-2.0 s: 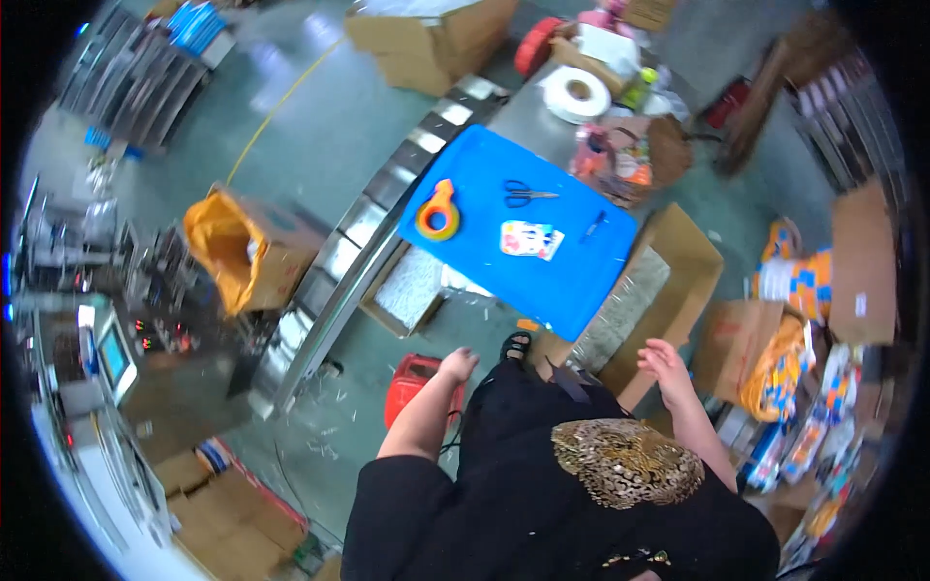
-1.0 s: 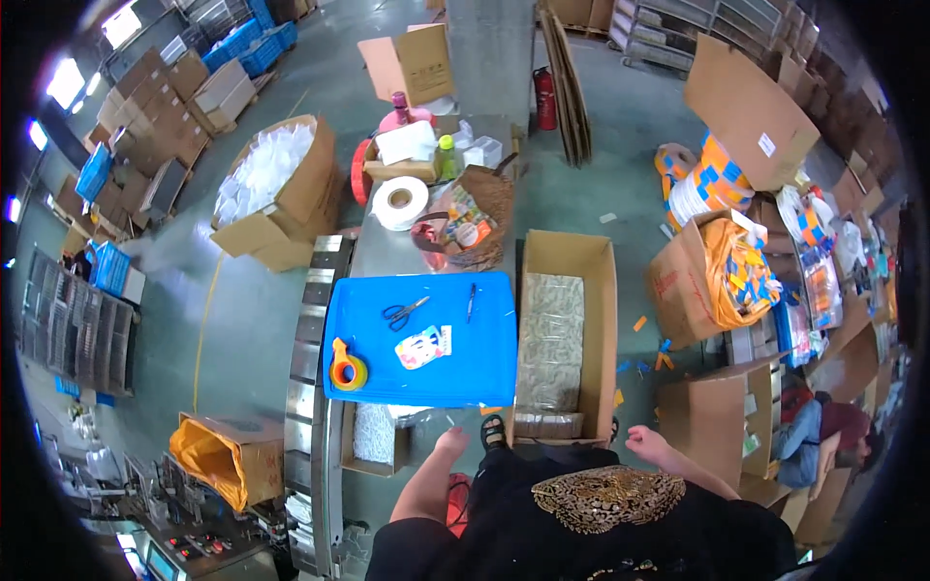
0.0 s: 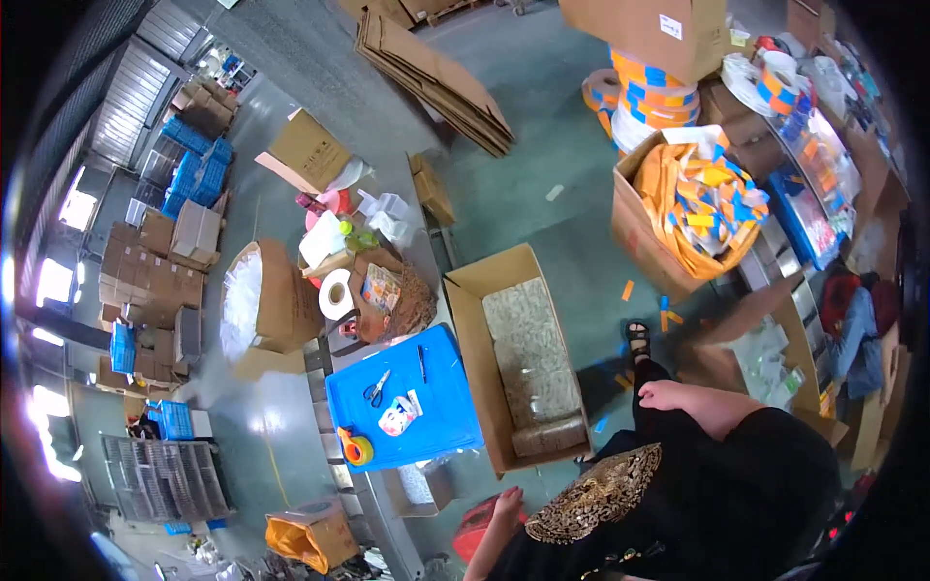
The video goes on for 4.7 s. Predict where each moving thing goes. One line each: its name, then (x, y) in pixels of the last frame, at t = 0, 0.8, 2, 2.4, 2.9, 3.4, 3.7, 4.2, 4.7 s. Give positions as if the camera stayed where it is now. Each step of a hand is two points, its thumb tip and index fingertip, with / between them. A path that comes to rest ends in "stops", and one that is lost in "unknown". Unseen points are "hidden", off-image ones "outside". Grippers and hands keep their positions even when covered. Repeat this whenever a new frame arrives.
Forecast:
clear plastic box of cotton swabs: (384, 222) (384, 222) (384, 222) (391, 231) (389, 235) (371, 222) (361, 218) (356, 198) (350, 184)
left hand: (525, 488)/(522, 481) (561, 380)/(559, 384) (405, 223)/(413, 235) (388, 237)/(399, 260) (401, 245)/(402, 255) (389, 225)/(388, 241) (383, 214)/(376, 239) (374, 212)/(371, 214) (364, 198)/(365, 198)
right hand: (644, 403)/(644, 394) (629, 205)/(627, 204) (433, 144)/(435, 147) (443, 148)/(446, 151) (426, 193)/(430, 196) (386, 219)/(387, 224) (384, 209)/(373, 220) (382, 188)/(365, 200) (378, 174)/(360, 188)

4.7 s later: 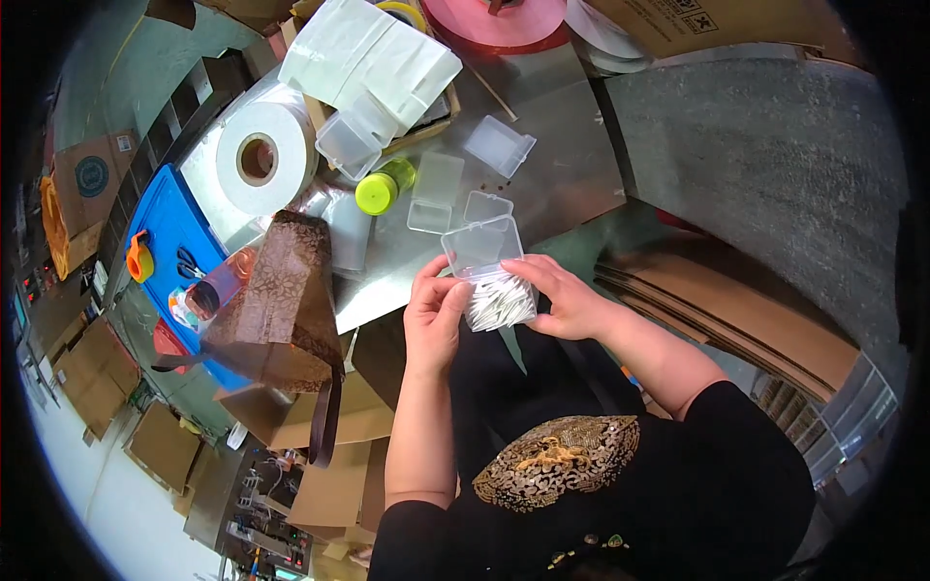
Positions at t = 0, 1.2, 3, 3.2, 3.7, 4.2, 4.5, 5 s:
clear plastic box of cotton swabs: (497, 295) (475, 335) (430, 349) (382, 365) (142, 386) (170, 301) (201, 292) (209, 281)
large white label roll: (262, 158) (262, 158) (262, 158) (262, 158) (262, 158) (262, 158) (257, 161) (237, 172)
left hand: (466, 287)/(467, 287) (496, 368)/(424, 289) (458, 371)/(398, 317) (416, 387)/(361, 328) (181, 401)/(138, 364) (186, 318)/(166, 288) (209, 309)/(198, 277) (201, 310)/(184, 277)
right hand: (533, 319)/(505, 263) (512, 368)/(486, 297) (449, 354)/(426, 318) (397, 383)/(376, 347) (296, 331)/(283, 282) (342, 255)/(343, 232) (292, 213)/(275, 178) (266, 215)/(263, 159)

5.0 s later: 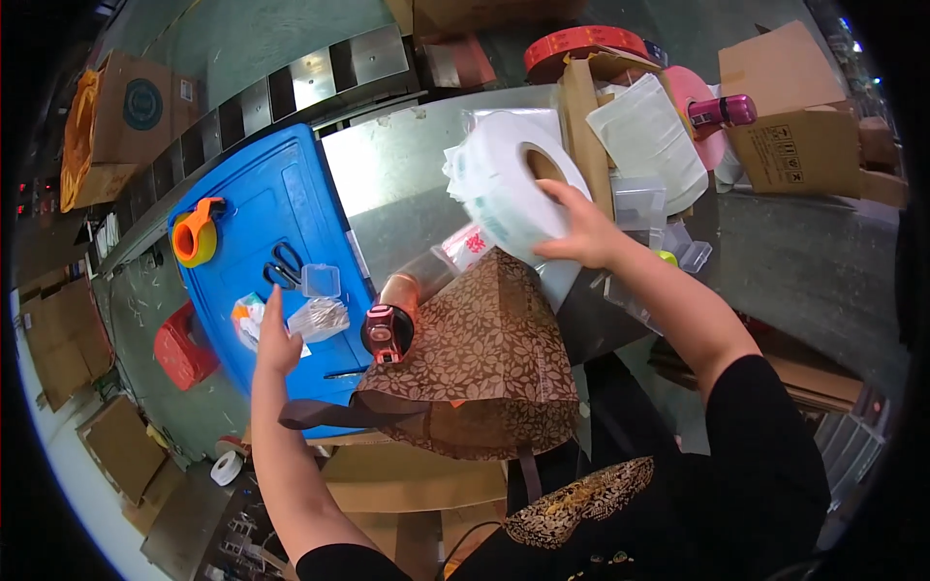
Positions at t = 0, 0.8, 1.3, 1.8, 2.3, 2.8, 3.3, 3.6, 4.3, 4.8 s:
large white label roll: (520, 186) (616, 353) (662, 380) (739, 287) (713, 252) stops
pack of zip bags with red print: (520, 116) (524, 137) (504, 138) (521, 179) (683, 367) (688, 381) (611, 354) (570, 302) (547, 281) (659, 310)
pack of zip bags with red print: (465, 247) (465, 247) (465, 247) (465, 247) (465, 247) (465, 247) (480, 242) (485, 241) (450, 253) (400, 347)
pack of zip bags with red print: (558, 279) (558, 279) (558, 279) (558, 279) (558, 279) (558, 279) (558, 279) (558, 279) (538, 239) (644, 240)
left hand: (295, 334)/(282, 283) (507, 183)/(515, 150) (505, 150)/(512, 137) (476, 194)/(471, 173) (641, 413)/(634, 378) (635, 363)/(629, 334) (457, 251)/(432, 236) (462, 259)/(437, 244) (442, 279)/(419, 258) (429, 422)/(355, 371)
right hand: (546, 250)/(541, 186) (620, 411)/(622, 362) (664, 442)/(662, 397) (722, 316)/(741, 294) (694, 283)/(711, 257) (686, 381)/(664, 363) (615, 353)/(594, 346) (574, 311)/(561, 302) (539, 290)/(541, 276) (665, 338)/(676, 290)

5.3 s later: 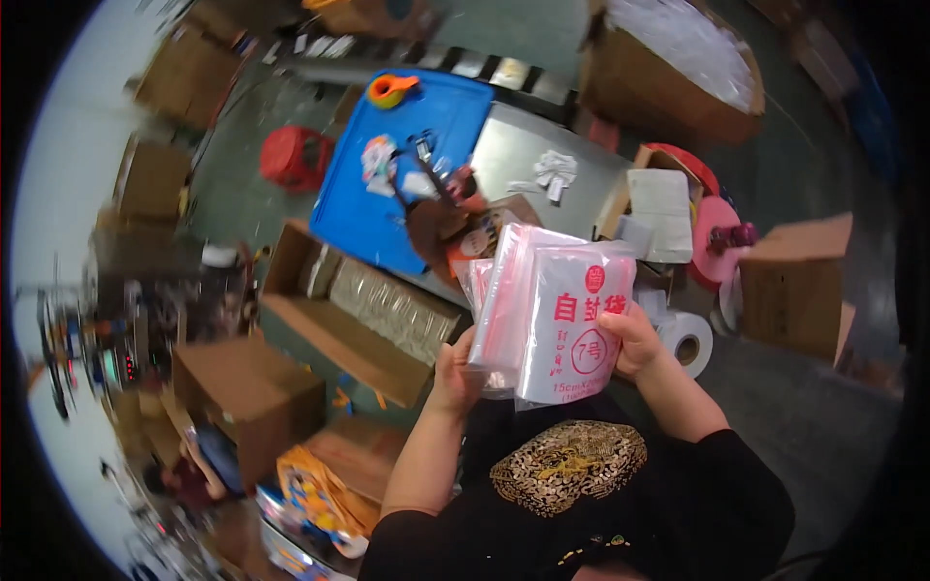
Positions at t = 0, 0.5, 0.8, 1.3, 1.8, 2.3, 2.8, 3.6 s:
pack of zip bags with red print: (575, 324) (448, 482) (365, 545) (315, 533) (212, 456) (158, 358) (160, 269) (237, 162)
pack of zip bags with red print: (504, 302) (411, 486) (350, 550) hidden hidden hidden hidden (268, 149)
pack of zip bags with red print: (545, 240) (380, 499) hidden hidden hidden hidden hidden hidden
left hand: (467, 349)/(498, 323) (441, 525)/(421, 488) (369, 577)/(351, 543) (333, 550)/(324, 525) (217, 473)/(225, 452) (151, 372)/(167, 356) (150, 271)/(169, 265) (232, 152)/(250, 159)
right hand: (609, 315)/(587, 290) (449, 479)/(430, 447) (362, 541)/(345, 511) (287, 529)/(281, 488) (191, 445)/(187, 418) (148, 352)/(148, 322) (153, 265)/(172, 236) (246, 152)/(271, 156)

